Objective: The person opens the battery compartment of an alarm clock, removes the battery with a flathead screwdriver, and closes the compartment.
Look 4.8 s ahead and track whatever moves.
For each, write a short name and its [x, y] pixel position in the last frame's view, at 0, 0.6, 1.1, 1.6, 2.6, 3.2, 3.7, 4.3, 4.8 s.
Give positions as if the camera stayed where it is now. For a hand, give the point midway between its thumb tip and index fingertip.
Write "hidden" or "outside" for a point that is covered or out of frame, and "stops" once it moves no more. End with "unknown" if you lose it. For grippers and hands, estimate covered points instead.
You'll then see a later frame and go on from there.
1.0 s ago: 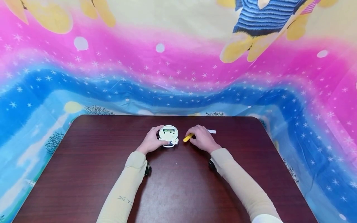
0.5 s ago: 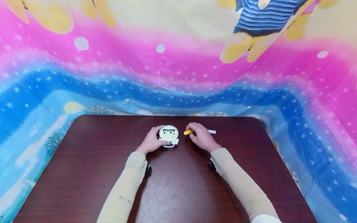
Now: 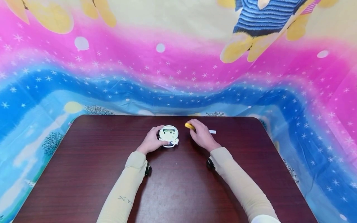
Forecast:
yellow-handled flathead screwdriver: [194, 128] [196, 126] [197, 127] [194, 125] [189, 122] [184, 121] [180, 122] [178, 124] [176, 123]
right hand: [190, 128] [190, 129] [193, 127] [196, 124] [192, 115] [189, 113] [184, 114] [180, 115] [178, 115]

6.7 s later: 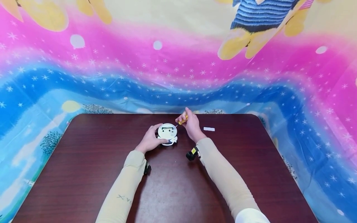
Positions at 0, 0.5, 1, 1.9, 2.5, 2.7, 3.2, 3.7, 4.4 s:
yellow-handled flathead screwdriver: [182, 122] [185, 124] [186, 125] [182, 121] [178, 122] [174, 123] [175, 121] [180, 120] [186, 123]
right hand: [187, 114] [193, 116] [195, 118] [192, 112] [179, 114] [171, 116] [174, 113] [185, 110] [195, 114]

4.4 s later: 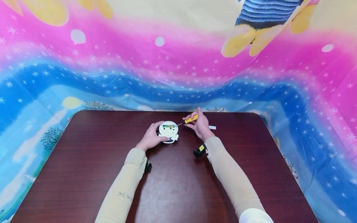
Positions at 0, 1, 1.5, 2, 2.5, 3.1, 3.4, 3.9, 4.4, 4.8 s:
yellow-handled flathead screwdriver: [187, 121] [191, 121] [193, 120] [195, 122] [197, 120] [200, 118] [204, 117] [212, 119] [220, 122] [225, 124]
right hand: [197, 112] [200, 108] [198, 111] [201, 110] [202, 111] [204, 116] [208, 117] [215, 120] [221, 117] [227, 119]

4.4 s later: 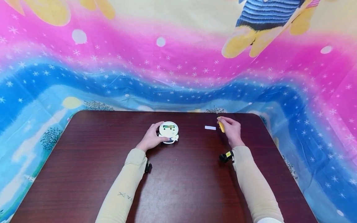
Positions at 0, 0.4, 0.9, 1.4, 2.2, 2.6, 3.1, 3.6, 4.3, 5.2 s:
yellow-handled flathead screwdriver: [220, 123] [225, 125] [229, 128] [230, 132] stops
right hand: [221, 117] [226, 119] [231, 124] [232, 130] [231, 133] [231, 133] [231, 133] [231, 127] [227, 118] [210, 118]

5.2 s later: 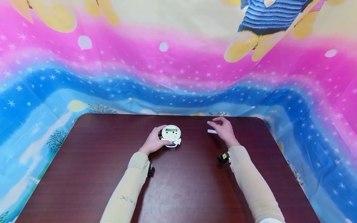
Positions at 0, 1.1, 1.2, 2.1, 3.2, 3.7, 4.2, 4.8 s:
right hand: [213, 121] [185, 125] [184, 126] [178, 130] [178, 130] [177, 128] [173, 129] [178, 131]

